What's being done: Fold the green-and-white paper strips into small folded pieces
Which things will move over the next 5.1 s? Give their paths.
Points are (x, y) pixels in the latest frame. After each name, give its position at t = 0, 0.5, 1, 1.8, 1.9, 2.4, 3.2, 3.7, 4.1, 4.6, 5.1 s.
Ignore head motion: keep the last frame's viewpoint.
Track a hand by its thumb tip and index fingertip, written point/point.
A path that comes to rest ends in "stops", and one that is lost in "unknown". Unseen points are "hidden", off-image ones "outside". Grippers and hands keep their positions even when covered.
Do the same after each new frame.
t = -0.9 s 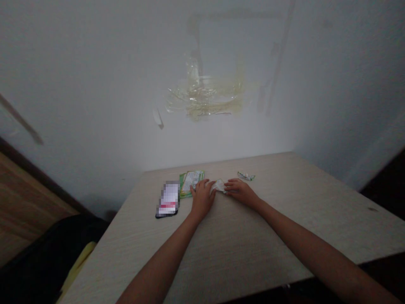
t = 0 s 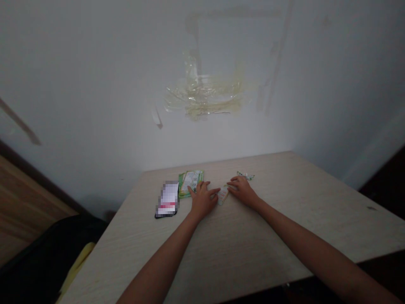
small green-and-white folded paper: (223, 194) (223, 196) (224, 195) (224, 195) (224, 195) (225, 195) (224, 194) (223, 192) (221, 193) (216, 189) (216, 187)
right hand: (229, 188)/(227, 184) (228, 190)/(226, 185) (229, 190)/(227, 186) (230, 190)/(227, 186) (230, 190)/(227, 186) (230, 191)/(227, 187) (230, 191)/(229, 189) (228, 193)/(225, 186) (229, 195)/(224, 190) stops

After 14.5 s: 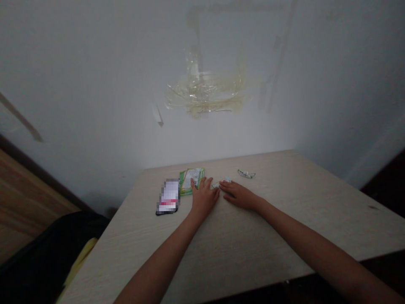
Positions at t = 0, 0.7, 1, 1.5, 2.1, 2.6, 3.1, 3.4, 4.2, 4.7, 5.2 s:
right hand: (225, 198)/(218, 186) (227, 196)/(220, 184) (230, 190)/(225, 182) (230, 190)/(224, 185) (229, 190)/(225, 187) (228, 188)/(226, 189) (226, 189)/(224, 190) (225, 189)/(225, 190) (230, 193)/(227, 192) (228, 194)/(224, 193) (226, 193)/(224, 192)

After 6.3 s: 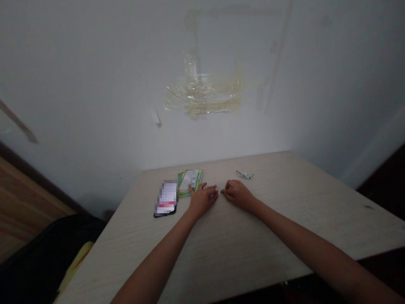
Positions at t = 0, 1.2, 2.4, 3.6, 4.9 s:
right hand: (224, 194)/(222, 195) (224, 192)/(223, 191) (225, 191)/(225, 192) (228, 190)/(221, 188) (234, 186)/(226, 181)

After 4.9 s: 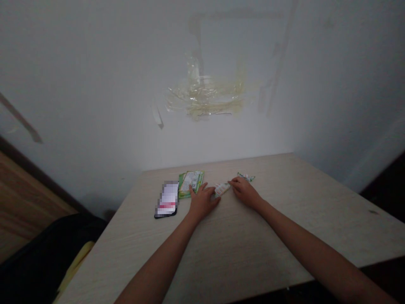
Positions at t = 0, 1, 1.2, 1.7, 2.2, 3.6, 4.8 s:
left hand: (219, 198)/(217, 190) (214, 194)/(215, 192) (215, 195)/(215, 191) (214, 192)/(215, 192) (214, 194)/(214, 194) (214, 192)/(213, 191) (219, 198)/(221, 193)
right hand: (235, 188)/(227, 183) (231, 192)/(225, 191) (229, 192)/(225, 191) (228, 193)/(226, 193) (228, 191)/(227, 191) (225, 191)/(225, 189) (227, 192)/(221, 189)

